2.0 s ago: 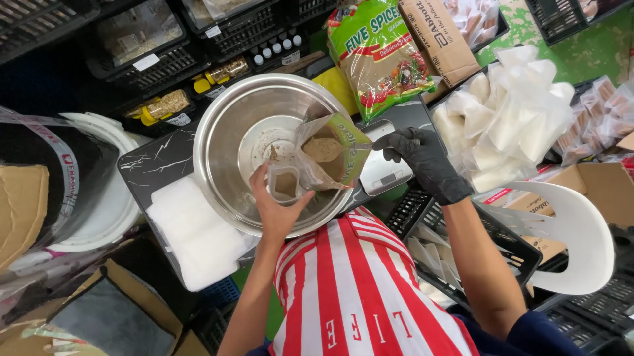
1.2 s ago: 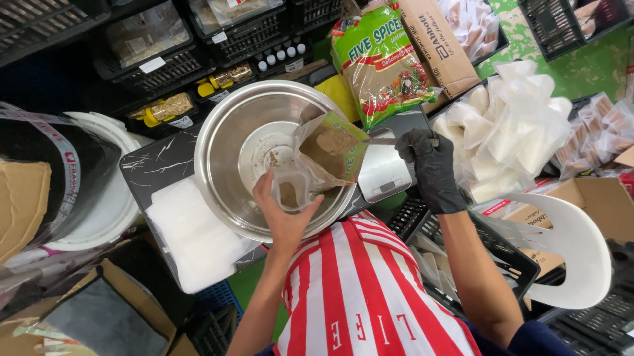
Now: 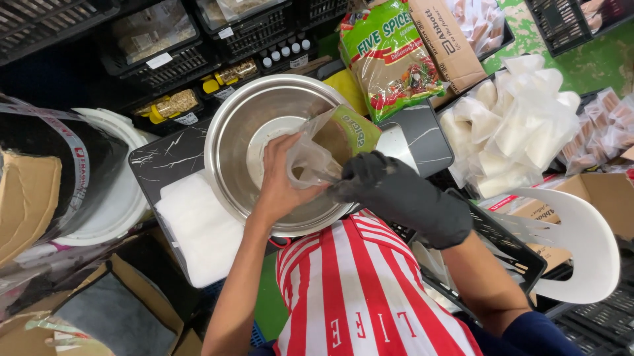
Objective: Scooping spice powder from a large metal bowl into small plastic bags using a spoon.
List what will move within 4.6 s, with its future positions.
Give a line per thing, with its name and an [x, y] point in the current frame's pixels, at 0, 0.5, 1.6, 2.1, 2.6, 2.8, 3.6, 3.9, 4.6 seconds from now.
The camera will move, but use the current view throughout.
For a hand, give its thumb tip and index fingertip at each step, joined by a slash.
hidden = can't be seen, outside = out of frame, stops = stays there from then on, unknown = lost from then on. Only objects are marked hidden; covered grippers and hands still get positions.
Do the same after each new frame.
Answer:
metal spoon: [330, 178] [369, 148] [353, 140] [369, 144] [381, 145] [381, 145] [390, 148] [338, 176] [386, 150]
small clear plastic bag: [308, 165] [286, 173] [270, 197] [278, 184] [291, 169] [291, 170] [298, 163] [309, 164] [279, 157]
left hand: [327, 186]/[301, 131] [313, 184]/[266, 152] [297, 199]/[244, 182] [305, 191]/[253, 165] [320, 183]/[276, 142] [321, 184]/[277, 142] [317, 181]/[284, 135] [325, 184]/[295, 137] [308, 172]/[247, 134]
right hand: [337, 195]/[337, 190] [370, 132]/[375, 142] [355, 138]/[356, 138] [385, 149]/[386, 149] [418, 141]/[396, 151] [421, 141]/[400, 150] [437, 141]/[418, 150] [357, 174]/[349, 183] [420, 158]/[402, 169]

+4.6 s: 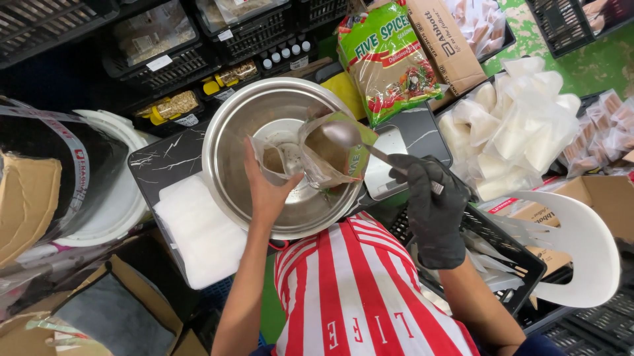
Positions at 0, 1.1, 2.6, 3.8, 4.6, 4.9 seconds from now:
metal spoon: [378, 154] [347, 164] [370, 149] [305, 179] [354, 146] [348, 158]
small clear plastic bag: [274, 160] [264, 163] [269, 163] [298, 161] [266, 163] [266, 163]
left hand: [303, 175]/[243, 137] [303, 159]/[301, 163] [295, 175]/[247, 139] [322, 177]/[281, 133] [299, 183]/[278, 186] [302, 167]/[306, 172]
right hand: [412, 163]/[394, 174] [348, 156]/[349, 160] [396, 124]/[387, 138] [306, 193]/[310, 187] [359, 149]/[356, 139] [355, 155]/[359, 152]

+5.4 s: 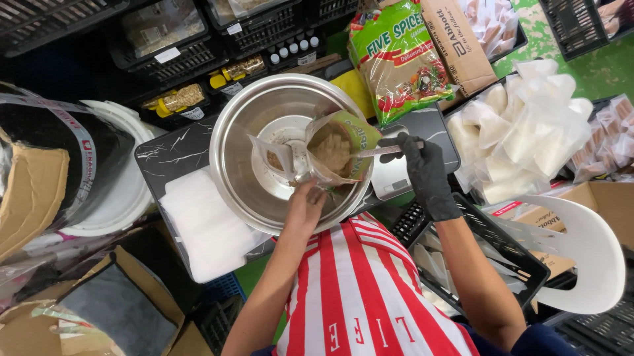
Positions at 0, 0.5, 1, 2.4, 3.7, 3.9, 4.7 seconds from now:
metal spoon: [371, 152] [380, 147] [390, 147] [328, 173] [373, 153] [381, 146] [389, 160]
small clear plastic bag: [273, 158] [276, 161] [290, 155] [289, 160] [280, 161] [280, 162] [289, 164]
left hand: [314, 176]/[310, 176] [309, 184]/[244, 135] [320, 176]/[264, 123] [307, 176]/[268, 130] [322, 180]/[258, 158] [321, 180]/[246, 143] [311, 179]/[268, 139]
right hand: [400, 135]/[384, 141] [411, 130]/[399, 135] [434, 130]/[412, 141] [343, 188]/[348, 186] [402, 133]/[388, 140] [412, 129]/[402, 141] [436, 139]/[425, 156]

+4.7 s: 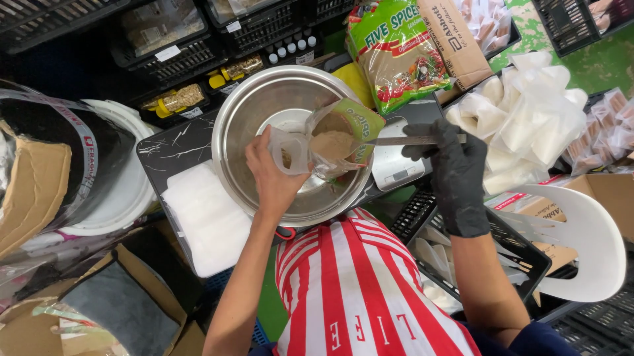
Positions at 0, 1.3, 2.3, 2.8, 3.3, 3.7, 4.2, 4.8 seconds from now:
metal spoon: [388, 140] [337, 167] [555, 124] [535, 95] [509, 105] [508, 112] [421, 133] [393, 133]
small clear plastic bag: [289, 152] [294, 147] [437, 148] [420, 143] [421, 142] [430, 140] [339, 175] [256, 152]
left hand: [311, 167]/[268, 127] [324, 152]/[270, 113] [454, 167]/[437, 110] [433, 183]/[405, 118] [409, 171]/[408, 117] [437, 162]/[430, 109] [384, 208]/[329, 109] [286, 162]/[234, 122]
right hand: [434, 117]/[424, 135] [353, 185]/[357, 169] [575, 135]/[582, 141] [570, 103]/[548, 98] [549, 99]/[519, 101] [551, 104]/[518, 109] [455, 126]/[436, 130] [344, 117]/[350, 120]

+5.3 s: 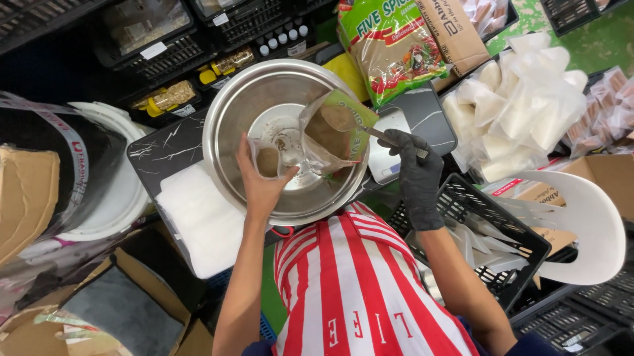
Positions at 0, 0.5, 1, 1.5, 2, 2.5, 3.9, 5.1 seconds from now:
metal spoon: [369, 130] [377, 149] [319, 176] [335, 161] [462, 110] [524, 112] [504, 118] [348, 120]
small clear plastic bag: [266, 158] [279, 151] [286, 149] [287, 148] [370, 185] [420, 138] [433, 147] [269, 152]
left hand: [298, 170]/[243, 132] [305, 160]/[253, 127] [313, 155]/[259, 123] [313, 151]/[257, 120] [397, 224]/[381, 131] [437, 158]/[416, 104] [435, 165]/[436, 115] [313, 169]/[234, 129]
right hand: [400, 133]/[387, 130] [418, 151]/[403, 153] [328, 194]/[328, 187] [350, 172]/[352, 164] [515, 112]/[504, 118] [576, 127]/[545, 117] [554, 121]/[533, 127] [342, 114]/[348, 116]

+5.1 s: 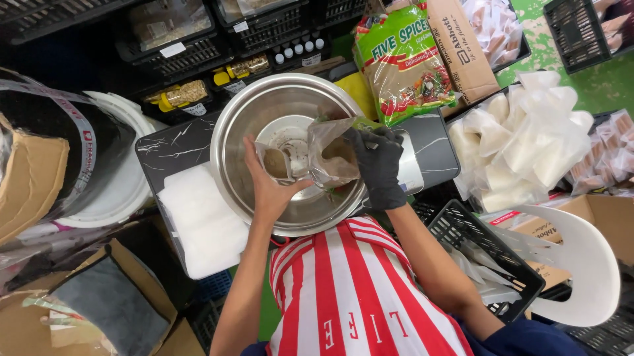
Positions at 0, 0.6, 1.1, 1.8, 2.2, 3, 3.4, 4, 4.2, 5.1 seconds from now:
metal spoon: [355, 138] [361, 149] [384, 164] [325, 196] [432, 164] [524, 176] [503, 163] [511, 169] [507, 173] [360, 145]
small clear plastic bag: [274, 162] [275, 163] [285, 163] [296, 165] [328, 206] [420, 166] [419, 170] [419, 170] [426, 171] [265, 203]
left hand: [315, 183]/[243, 136] [314, 177]/[246, 135] [310, 174]/[264, 136] [321, 170]/[270, 139] [353, 229]/[329, 162] [429, 212]/[416, 136] [394, 227]/[390, 182] [427, 211]/[418, 137] [426, 199]/[431, 145] [293, 215]/[250, 165]
right hand: [349, 132]/[355, 134] [370, 149]/[373, 151] [399, 163]/[398, 164] [324, 224]/[322, 211] [466, 171]/[439, 178] [571, 185]/[539, 187] [529, 167]/[513, 166] [538, 175]/[521, 175] [536, 177]/[518, 175] [359, 140]/[366, 143]

